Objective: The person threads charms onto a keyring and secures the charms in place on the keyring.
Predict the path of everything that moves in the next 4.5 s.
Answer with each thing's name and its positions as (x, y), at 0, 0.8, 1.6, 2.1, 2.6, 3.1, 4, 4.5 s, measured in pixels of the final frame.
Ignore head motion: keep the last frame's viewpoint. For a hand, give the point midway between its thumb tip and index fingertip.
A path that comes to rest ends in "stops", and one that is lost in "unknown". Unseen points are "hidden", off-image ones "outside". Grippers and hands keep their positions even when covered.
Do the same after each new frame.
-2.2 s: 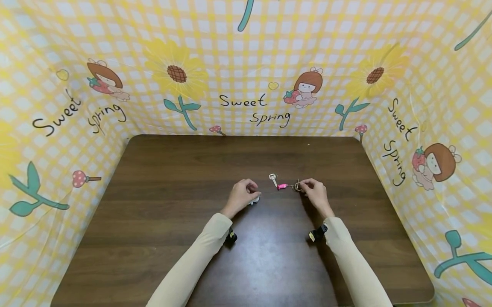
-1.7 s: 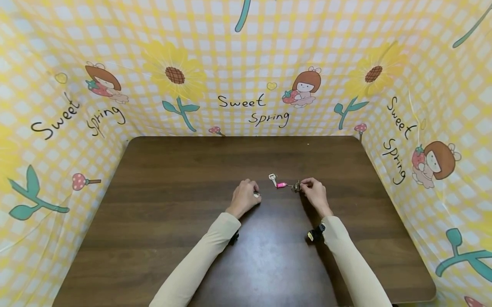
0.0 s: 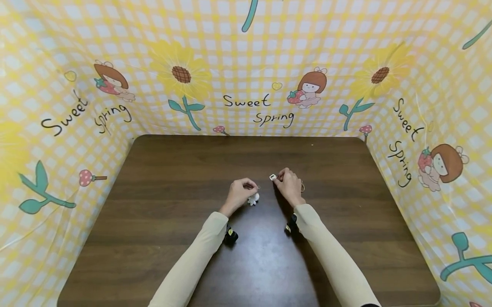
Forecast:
white figure charm: (254, 199) (252, 197) (253, 192) (254, 185) stops
small metal key: (274, 178) (273, 184) (267, 182) (265, 180) stops
left hand: (249, 188) (247, 186) (246, 183) (246, 177) stops
right hand: (268, 178) (267, 175) (261, 173) (258, 172) stops

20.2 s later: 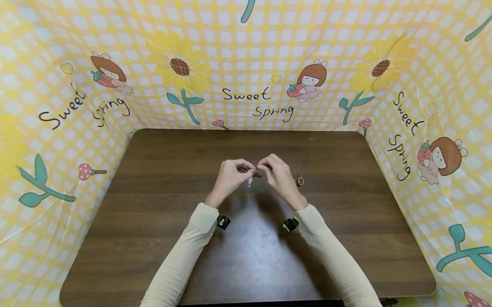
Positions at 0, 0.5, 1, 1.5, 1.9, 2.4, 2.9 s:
right hand: (251, 166) (249, 169) (249, 166) (251, 167) (249, 170) (244, 173) (246, 175)

